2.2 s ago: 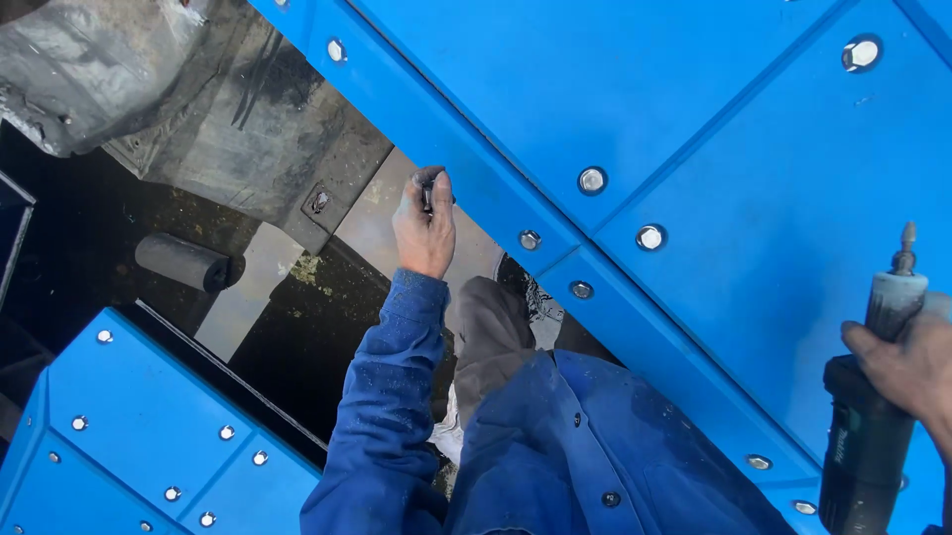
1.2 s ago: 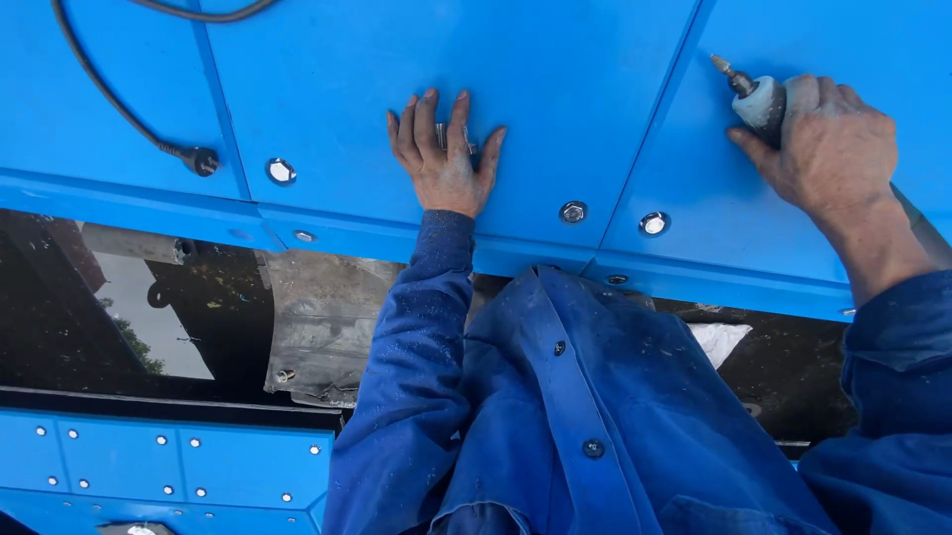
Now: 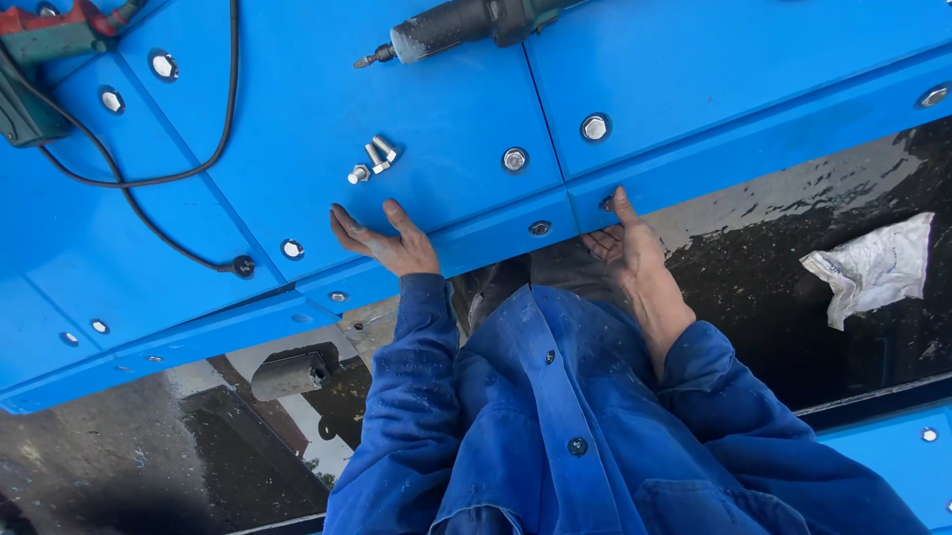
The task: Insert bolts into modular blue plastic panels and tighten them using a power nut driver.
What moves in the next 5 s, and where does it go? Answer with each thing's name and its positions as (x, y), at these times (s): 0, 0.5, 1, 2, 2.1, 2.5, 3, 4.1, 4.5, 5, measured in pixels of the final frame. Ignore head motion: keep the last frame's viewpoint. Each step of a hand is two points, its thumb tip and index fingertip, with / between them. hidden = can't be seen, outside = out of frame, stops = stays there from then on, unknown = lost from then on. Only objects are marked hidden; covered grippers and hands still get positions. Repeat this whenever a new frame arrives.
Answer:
steel hex bolt: (540, 227) (540, 227) (540, 227) (561, 241) (524, 254) (445, 290) (430, 293) (530, 262) (552, 257) (526, 245)
left hand: (395, 211)/(337, 213) (485, 227)/(487, 247) (481, 230)/(473, 250) (497, 250)/(495, 251) (495, 250)/(492, 249) (484, 256)/(479, 251) (496, 252)/(491, 244) (539, 216)/(515, 219) (549, 215)/(521, 219) (546, 202)/(526, 213)
right hand: (622, 196)/(603, 205) (597, 185)/(609, 201) (596, 187)/(604, 204) (537, 220)/(556, 211) (534, 217)/(549, 208) (528, 221)/(533, 205) (522, 222)/(531, 208) (631, 261)/(639, 251) (608, 259)/(611, 248) (616, 251)/(620, 242)

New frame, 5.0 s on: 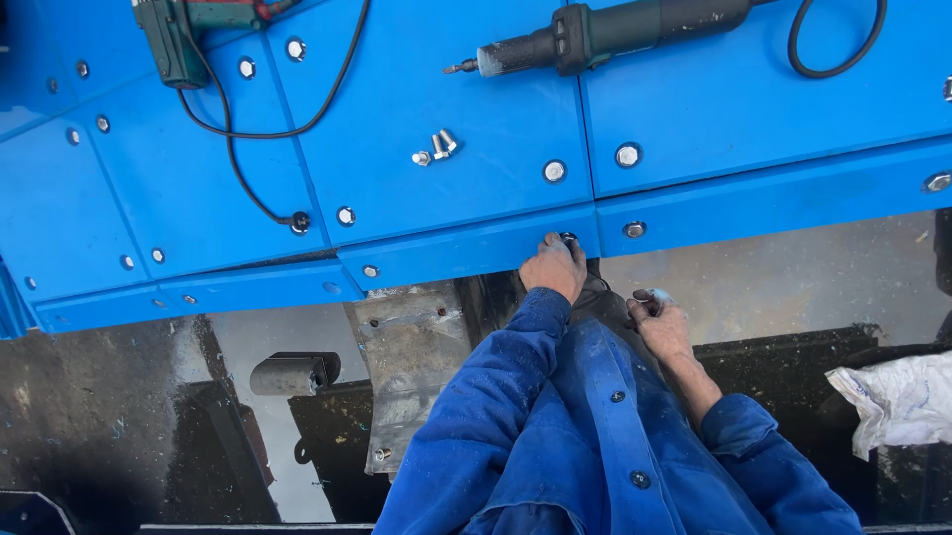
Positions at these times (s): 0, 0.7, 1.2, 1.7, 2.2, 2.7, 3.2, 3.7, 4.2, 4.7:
green Makita die grinder: (610, 33) (610, 33) (610, 33) (610, 33) (610, 33) (628, 56) (610, 270) (617, 421) (669, 411) (672, 415)
steel hex bolt: (567, 239) (522, 269) (513, 240) (457, 158) stops
steel washer: hidden hidden (570, 226) (587, 242) (549, 253) (462, 182) stops
narrow blue plastic edge panel: (469, 251) (469, 251) (469, 251) (469, 251) (469, 251) (469, 251) (469, 251) (469, 251) (469, 251) (507, 262)
left hand: (575, 242)/(553, 249) (554, 257)/(544, 274) (525, 242)/(523, 245) (457, 186)/(449, 181) (544, 254)/(551, 254) (438, 221)/(437, 215) (504, 314)/(529, 301) (535, 332)/(565, 333) (620, 311)/(639, 324) (523, 237)/(537, 252)
right hand: (631, 306)/(636, 299) (610, 301)/(614, 292) (581, 258)/(577, 229) (584, 258)/(594, 240) (557, 275)/(564, 250) (609, 99)/(603, 10) (580, 279)/(590, 205) (612, 396)/(589, 381) (654, 363)/(642, 346) (666, 363)/(650, 365)

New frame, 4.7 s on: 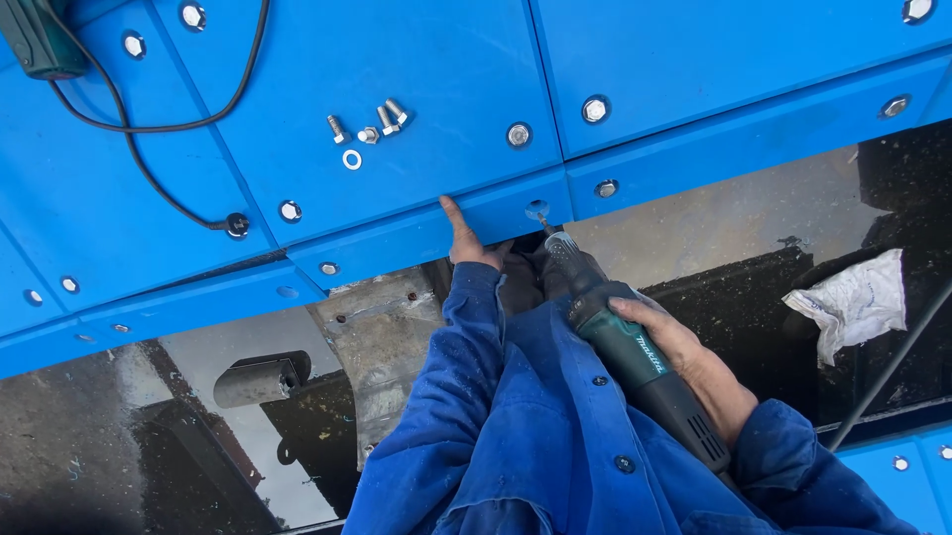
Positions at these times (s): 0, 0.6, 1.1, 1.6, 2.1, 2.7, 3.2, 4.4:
green Makita die grinder: (631, 352) (632, 342) (626, 337) (612, 325) (605, 317) (614, 316) stops
left hand: (443, 201)/(464, 215) (456, 210)/(466, 223) (436, 240)/(469, 227) (433, 251)/(473, 226) (439, 252)/(476, 230) (454, 243)/(502, 236) (455, 242)/(502, 231) (449, 241)/(499, 228)
right hand: (614, 300)/(599, 305) (618, 294)/(620, 293) (615, 288)/(614, 289) (608, 274)/(603, 278) (606, 269)/(600, 274) (622, 267)/(611, 273) stops

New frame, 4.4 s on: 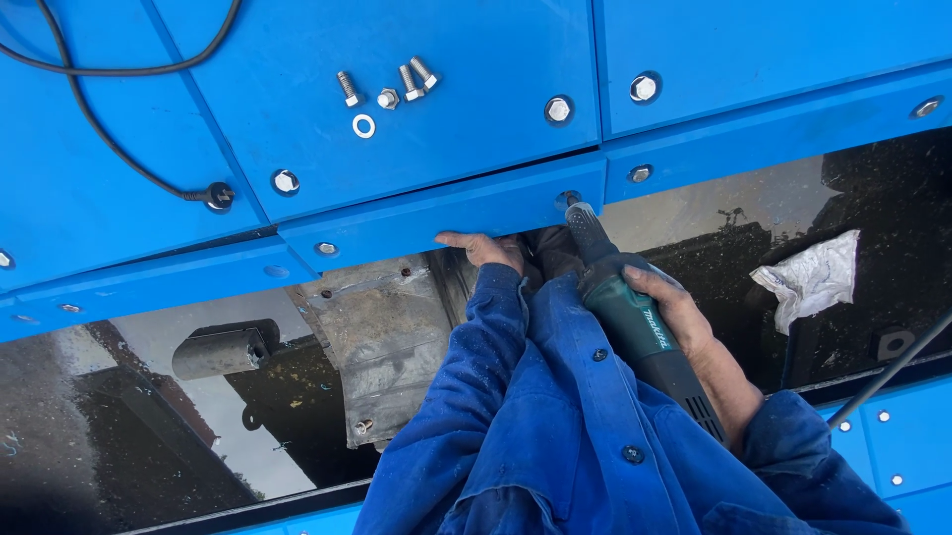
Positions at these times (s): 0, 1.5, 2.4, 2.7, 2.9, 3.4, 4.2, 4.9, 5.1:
green Makita die grinder: (637, 324) (629, 327) (620, 327) (620, 328) (623, 327) (617, 331) (615, 330) (628, 344) (650, 356)
narrow blue plastic edge panel: (445, 215) (453, 213) (455, 213) (458, 215) (458, 210) (460, 214) (461, 212) (464, 218) (469, 219)
left hand: (438, 237)/(487, 223) (431, 236)/(470, 227) (432, 236)/(465, 233) (430, 237)/(465, 230) (429, 235)/(464, 233) (430, 237)/(465, 229) (427, 235)/(459, 235) (418, 242)/(450, 224) (412, 241)/(438, 233)
right hand: (633, 271)/(616, 272) (624, 277)/(609, 271) (617, 280)/(608, 272) (620, 280)/(610, 271) (623, 279)/(606, 273) (616, 280)/(603, 274) (615, 281)/(602, 268) (622, 295)/(606, 282) (634, 315)/(621, 284)

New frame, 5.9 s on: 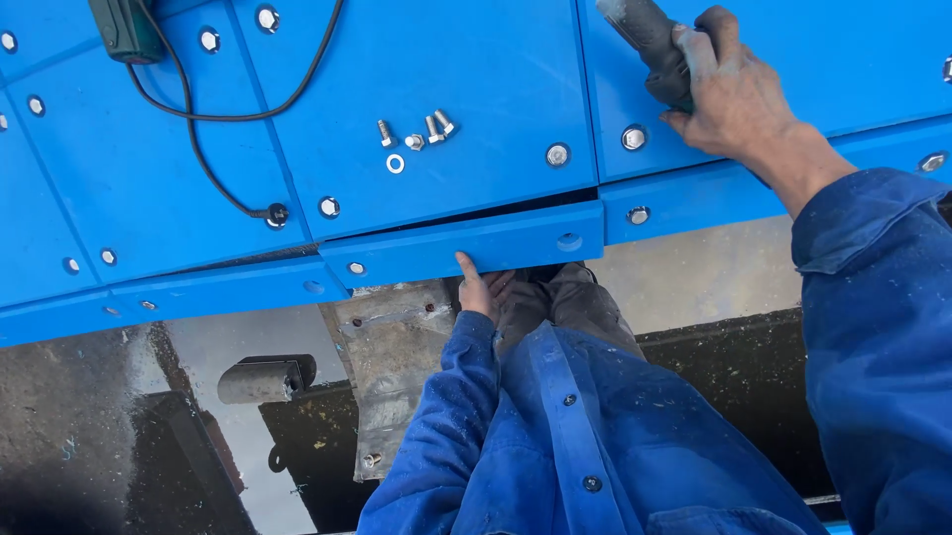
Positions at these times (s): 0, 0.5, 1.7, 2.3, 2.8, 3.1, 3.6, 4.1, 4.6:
green Makita die grinder: (687, 77) (734, 40) outside stops
steel washer: (394, 163) (394, 163) (394, 163) (394, 163) (394, 163) (394, 163) (533, 15) (556, 54) (581, 90)
steel hex bolt: (414, 143) (414, 143) (414, 143) (414, 143) (414, 143) (414, 143) (414, 143) (414, 143) (594, 99)
narrow blue plastic edge panel: (463, 247) (704, 110) stops
left hand: (457, 262)/(479, 264) (524, 351)/(514, 352) (520, 234)/(489, 201) (547, 137)/(509, 47) (522, 90)/(511, 48) (531, 31)/outside (504, 4)/outside (545, 56)/(526, 45) (545, 76)/(538, 63)
right hand: (668, 119)/(685, 26) (687, 75)/outside (659, 290)/(663, 275) (769, 125)/(759, 125) (765, 91)/(768, 100) (614, 199)/(638, 178) (617, 212)/(618, 198) (587, 37)/outside (596, 98)/(590, 76)

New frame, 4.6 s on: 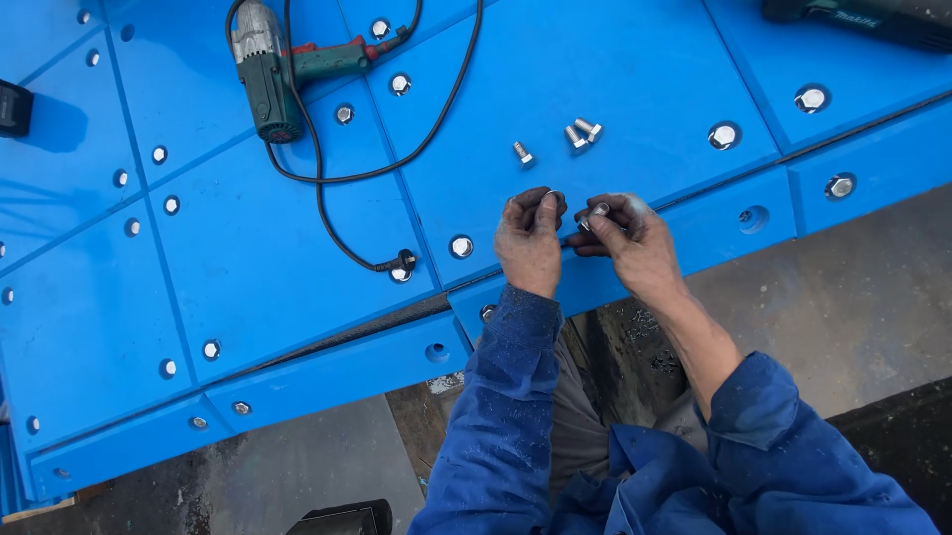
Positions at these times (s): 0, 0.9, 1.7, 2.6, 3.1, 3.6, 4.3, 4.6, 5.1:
steel washer: (553, 199) (629, 256) (644, 255) (712, 262) (686, 243) (665, 243) hidden hidden hidden
steel hex bolt: (593, 217) (629, 260) (643, 251) (708, 259) (682, 241) (664, 243) (634, 247) (629, 250) (669, 255)
left hand: (549, 203)/(546, 195) (650, 225)/(648, 221) (658, 259)/(648, 209) (582, 269)/(582, 218) (575, 288)/(577, 232) (579, 284)/(580, 236) (580, 293)/(576, 240) (580, 298)/(576, 242) (594, 285)/(594, 240)
right hand: (594, 216)/(592, 201) (665, 232)/(664, 238) (676, 249)/(683, 231) (690, 263)/(704, 249) (661, 254)/(665, 238) (661, 257)/(667, 242) (644, 248)/(665, 246) (649, 255)/(671, 255) (668, 263)/(683, 248)

